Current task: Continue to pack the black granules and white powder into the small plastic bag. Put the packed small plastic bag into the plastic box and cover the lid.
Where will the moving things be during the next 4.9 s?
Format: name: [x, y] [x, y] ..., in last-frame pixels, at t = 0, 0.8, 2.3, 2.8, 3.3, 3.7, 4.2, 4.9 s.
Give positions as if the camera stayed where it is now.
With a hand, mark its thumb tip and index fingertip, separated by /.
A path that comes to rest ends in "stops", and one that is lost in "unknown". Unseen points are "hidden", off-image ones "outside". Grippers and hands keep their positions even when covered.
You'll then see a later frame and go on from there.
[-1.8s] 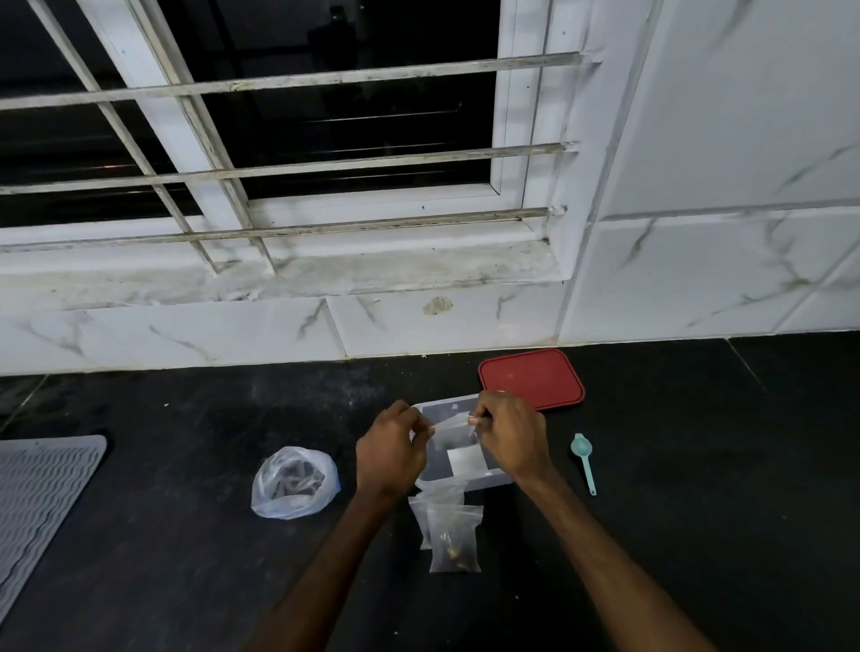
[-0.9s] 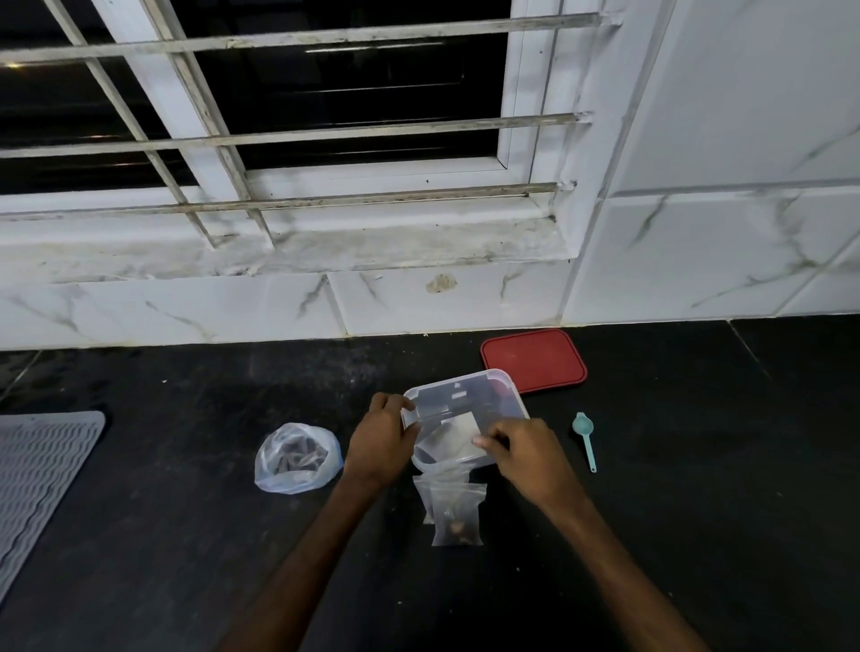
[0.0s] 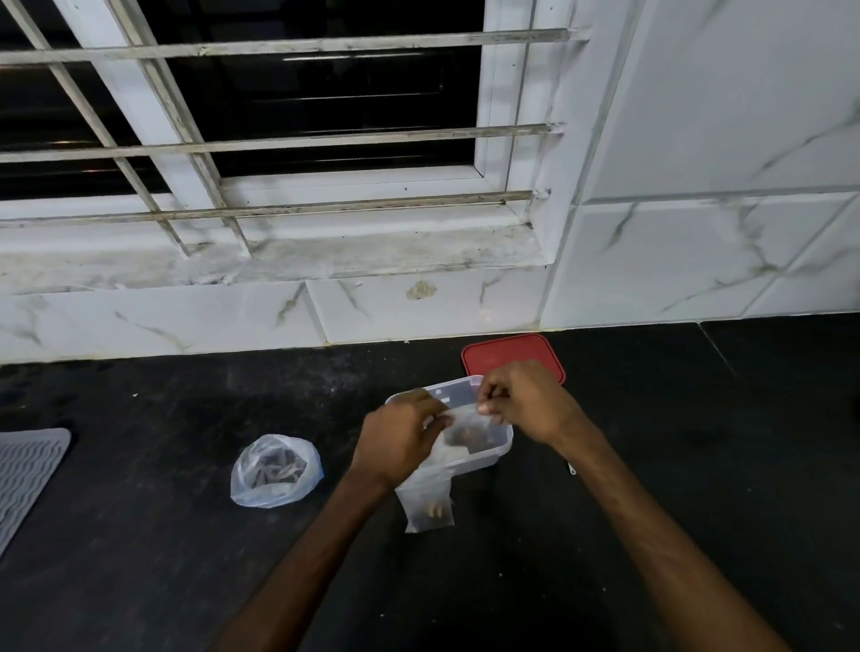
small clear bag of granules: [465, 430] [428, 442] [421, 439] hidden hidden hidden hidden hidden
small clear bag of granules: [426, 500] [426, 500] [413, 495] [445, 421] [457, 413] [469, 421] [468, 417] [460, 426]
left hand: [450, 414]/[450, 413] [407, 432]/[406, 437] [408, 488]/[407, 497] [431, 404]/[434, 404] [444, 380]/[443, 385] [464, 393]/[460, 391] [447, 407]/[455, 397] [407, 419]/[400, 381]
right hand: [483, 412]/[480, 409] [447, 439]/[456, 451] [448, 441]/[426, 442] [450, 401]/[447, 396] [470, 391]/[464, 383] [476, 397]/[476, 393] [490, 405]/[483, 389] [517, 409]/[512, 355]

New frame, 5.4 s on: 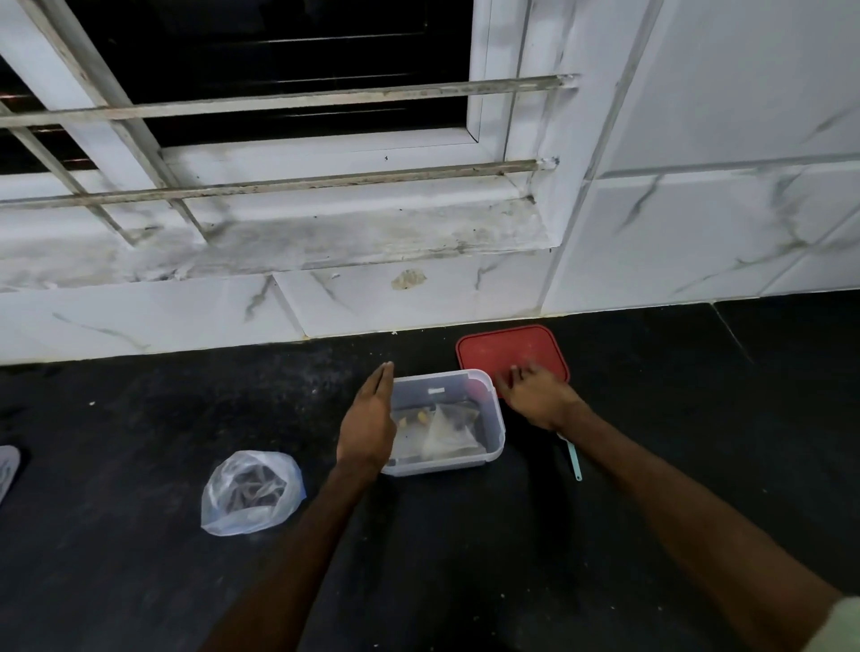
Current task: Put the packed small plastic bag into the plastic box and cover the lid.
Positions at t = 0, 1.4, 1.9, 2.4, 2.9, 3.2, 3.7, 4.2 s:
clear plastic box: [441, 423] [437, 462] stops
red plastic lid: [512, 356] [436, 416] [434, 416] [437, 414] stops
light blue plastic spoon: [571, 453] [571, 453] [571, 453] [571, 453] [565, 432] [555, 414] [451, 384] [449, 385]
left hand: [380, 412]/[385, 358] [383, 404]/[363, 378] [414, 419]/[393, 387] [418, 403]/[395, 363] [420, 401]/[396, 360] [422, 401]/[396, 358] [418, 403]/[395, 360] [412, 405]/[392, 364]
right hand: [521, 392]/[503, 367] [412, 377]/[400, 365] [431, 381]/[440, 351] [440, 388]/[455, 350] [566, 422]/[589, 417] [552, 412]/[564, 433] [453, 393]/[459, 374] [450, 419]/[466, 372]

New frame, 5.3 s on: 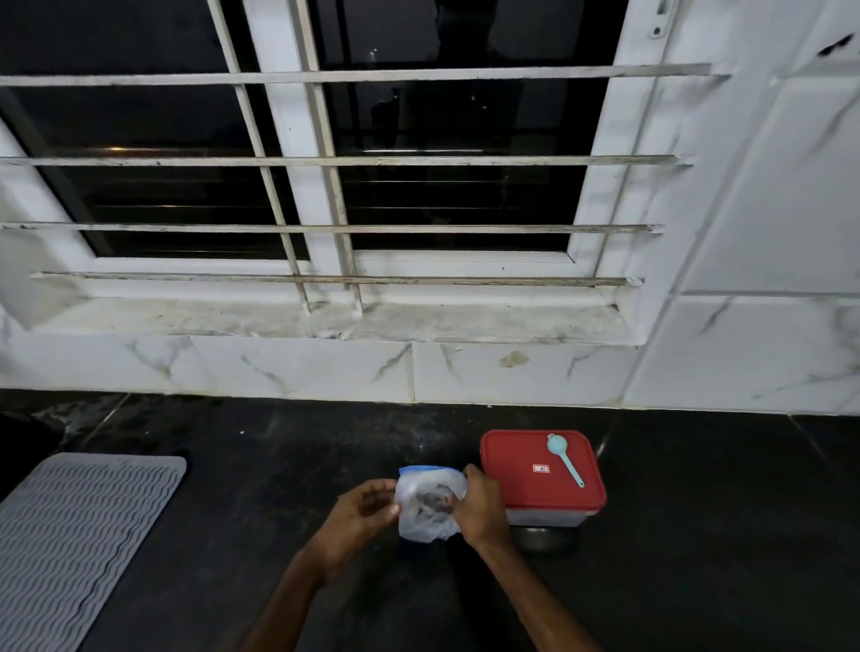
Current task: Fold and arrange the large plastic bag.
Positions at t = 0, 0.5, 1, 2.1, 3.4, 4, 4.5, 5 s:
large clear bag with blue zip: [430, 503] [377, 496] [401, 481] [422, 475] [403, 423] [386, 428] [402, 446] [409, 419]
left hand: [405, 508]/[399, 497] [346, 488]/[346, 487] [370, 472]/[354, 467] [370, 460]/[366, 452] [367, 479]/[357, 466] [344, 471]/[340, 444] [339, 410]/[357, 423] [353, 428]/[367, 414]
right hand: [458, 496]/[460, 493] [400, 510]/[409, 510] [425, 501]/[420, 494] [458, 407]/[456, 417] [463, 437]/[466, 444] [456, 451]/[455, 453] [472, 474]/[467, 471] [464, 406]/[467, 386]

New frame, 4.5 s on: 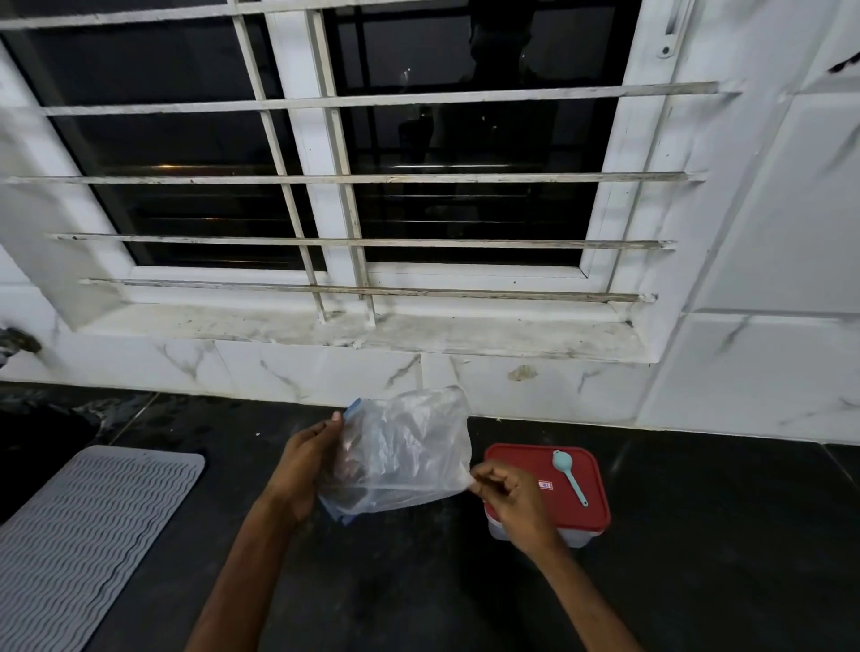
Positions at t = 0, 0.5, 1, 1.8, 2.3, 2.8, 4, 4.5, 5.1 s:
large clear bag with blue zip: [399, 453] [406, 427] [392, 443] [381, 485] [378, 479] [353, 457] [395, 477] [414, 455] [380, 468]
left hand: [340, 415]/[358, 429] [352, 433]/[366, 420] [313, 434]/[332, 446] [335, 451]/[333, 452] [301, 446]/[323, 452] [274, 438]/[293, 457] [321, 435]/[344, 453] [342, 477]/[343, 461] [287, 453]/[290, 442]
right hand: [468, 485]/[462, 482] [461, 417]/[464, 396] [451, 462]/[451, 455] [448, 510]/[440, 512] [449, 555]/[442, 497] [470, 430]/[469, 434] [444, 435]/[443, 436] [483, 424]/[481, 431] [454, 473]/[459, 467]

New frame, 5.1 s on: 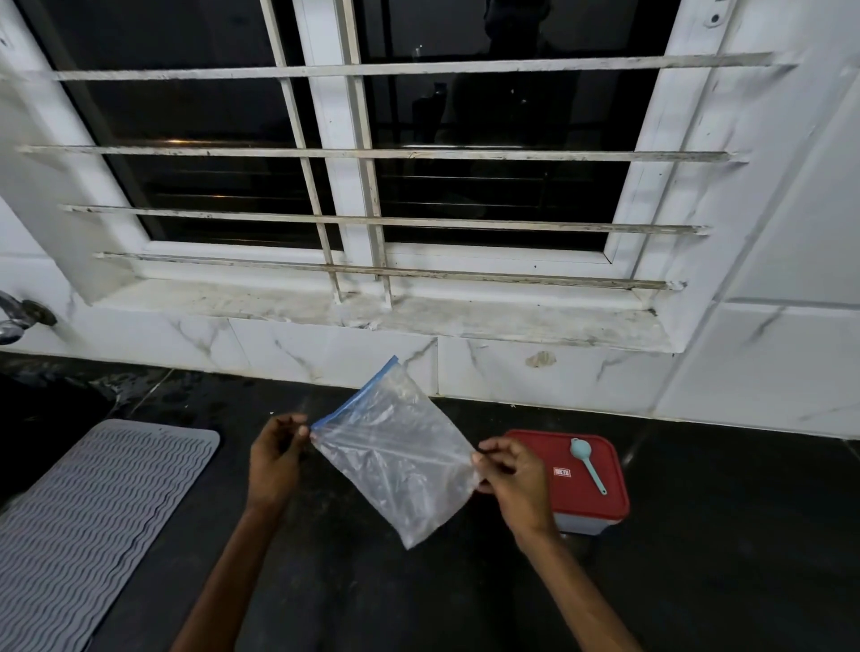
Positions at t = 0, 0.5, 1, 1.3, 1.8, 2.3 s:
large clear bag with blue zip: [399, 450] [424, 479] [417, 496] [416, 499] stops
left hand: [305, 433]/[309, 422] [402, 454]/[398, 419] [409, 496]/[404, 475] [397, 486]/[389, 454] [410, 464]/[404, 444] [412, 511]/[407, 481]
right hand: [473, 457]/[479, 452] [447, 525]/[450, 515] [413, 475]/[438, 461] [424, 485]/[444, 460] [422, 468]/[443, 443] [423, 494]/[442, 469]

